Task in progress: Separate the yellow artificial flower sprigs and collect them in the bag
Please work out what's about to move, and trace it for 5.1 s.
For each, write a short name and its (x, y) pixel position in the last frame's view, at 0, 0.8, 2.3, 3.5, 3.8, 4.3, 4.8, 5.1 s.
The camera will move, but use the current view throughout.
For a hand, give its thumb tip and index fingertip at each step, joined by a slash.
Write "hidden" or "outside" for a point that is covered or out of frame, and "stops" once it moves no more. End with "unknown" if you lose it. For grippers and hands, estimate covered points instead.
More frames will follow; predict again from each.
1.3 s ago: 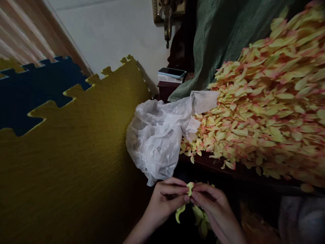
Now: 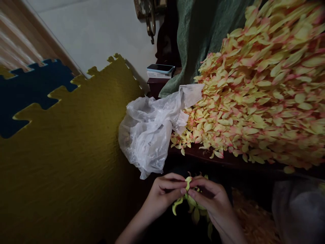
yellow artificial flower sprig stack: (185, 191) (168, 189) (129, 151) (137, 147) (119, 144) (129, 143) (133, 143) (134, 143)
single yellow flower sprig: hidden hidden hidden hidden (147, 126) (126, 117) stops
left hand: (189, 190)/(192, 186) (174, 186)/(173, 176) (131, 156)/(134, 149) (137, 152)/(140, 149) (116, 141)/(121, 143) (133, 145)/(134, 138) (137, 147)/(138, 138) (137, 147)/(138, 138)
right hand: (188, 191)/(189, 187) (175, 182)/(167, 182) (130, 154)/(133, 150) (140, 150)/(138, 153) (149, 118)/(150, 117) (130, 144)/(131, 142) (133, 143)/(135, 142) (135, 143)/(137, 142)

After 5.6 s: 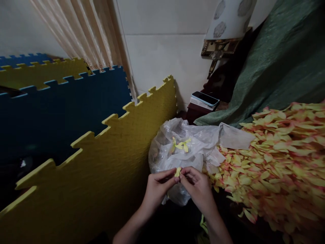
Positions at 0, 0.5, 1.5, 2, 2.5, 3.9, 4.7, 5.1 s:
yellow artificial flower sprig stack: (178, 172) (167, 158) (179, 166) (179, 167) (168, 159) (178, 170) (175, 161) (177, 164)
left hand: (180, 178)/(178, 169) (163, 159)/(162, 161) (181, 174)/(180, 167) (181, 173)/(180, 169) (169, 160)/(168, 159) (178, 169)/(179, 168) (175, 169)/(177, 162) (177, 173)/(183, 165)
right hand: (178, 174)/(179, 177) (197, 147)/(198, 149) (179, 169)/(180, 166) (182, 170)/(180, 170) (194, 149)/(194, 142) (180, 168)/(181, 170) (177, 164)/(176, 161) (179, 168)/(179, 165)

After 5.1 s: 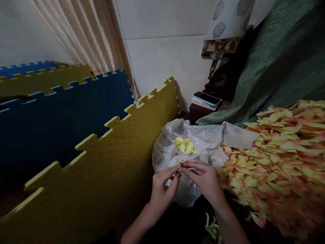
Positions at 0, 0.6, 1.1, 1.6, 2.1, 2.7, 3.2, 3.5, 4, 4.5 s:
yellow artificial flower sprig stack: (180, 165) (182, 167) (184, 169) (168, 160) (181, 166) (184, 166) (171, 160) (178, 163) (179, 165) (181, 166)
left hand: (180, 174)/(185, 167) (181, 176)/(187, 168) (185, 178)/(189, 172) (167, 162)/(167, 161) (183, 175)/(185, 167) (184, 176)/(187, 168) (171, 160)/(171, 160) (180, 171)/(180, 162) (180, 173)/(182, 162) (183, 174)/(185, 164)
right hand: (181, 169)/(181, 166) (183, 171)/(183, 168) (188, 173)/(184, 172) (197, 149)/(197, 143) (182, 171)/(182, 167) (184, 171)/(183, 167) (195, 151)/(195, 149) (178, 166)/(178, 163) (180, 167)/(181, 163) (182, 169)/(184, 165)

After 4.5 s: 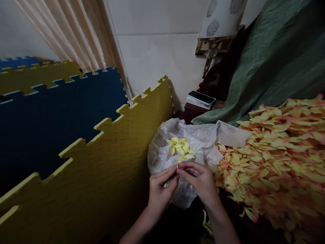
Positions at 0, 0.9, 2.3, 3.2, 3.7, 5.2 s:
yellow artificial flower sprig stack: (177, 168) (168, 167) (178, 167) (181, 168) (168, 162) (185, 173)
left hand: (179, 176)/(181, 166) (165, 162)/(164, 164) (179, 177)/(180, 167) (182, 177)/(183, 168) (167, 163)/(166, 166) (186, 180)/(181, 171)
right hand: (178, 171)/(180, 167) (195, 153)/(194, 152) (178, 172)/(179, 170) (184, 172)/(181, 172) (199, 158)/(198, 159) (186, 174)/(186, 171)

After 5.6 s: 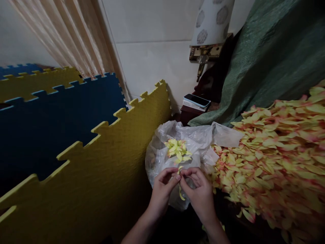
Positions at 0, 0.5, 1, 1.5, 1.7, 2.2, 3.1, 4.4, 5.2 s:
yellow artificial flower sprig stack: (180, 180) (161, 168) (169, 167) (179, 179) (179, 181) (179, 178) (157, 156) hidden hidden
yellow artificial flower sprig stack: hidden hidden hidden hidden hidden hidden hidden (216, 230) outside
left hand: (181, 176)/(179, 171) (156, 161)/(156, 161) (170, 167)/(169, 166) (181, 179)/(179, 174) (180, 180)/(179, 174) (181, 179)/(180, 176) (151, 153)/(154, 156) (190, 202)/(203, 209) outside
right hand: (179, 176)/(185, 176) (200, 148)/(208, 154) (171, 172)/(172, 172) (179, 176)/(179, 172) (179, 177)/(180, 172) (181, 177)/(181, 173) (202, 141)/(199, 141) outside unknown

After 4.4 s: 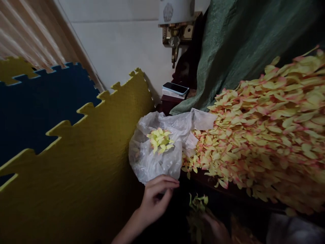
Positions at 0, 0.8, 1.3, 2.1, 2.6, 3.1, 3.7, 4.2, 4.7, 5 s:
yellow artificial flower sprig stack: (199, 203) (203, 220) (198, 219) (191, 220) (171, 209) (162, 205) (160, 199) (158, 199) (165, 195) (166, 193)
left hand: (170, 187)/(182, 191) (201, 227)/(206, 221) (200, 226)/(201, 214) (189, 216)/(187, 210) (176, 209)/(178, 202) (166, 203)/(168, 195) (163, 195)/(164, 192) (162, 193)/(162, 193) (168, 197)/(170, 190) (168, 196)/(171, 190)

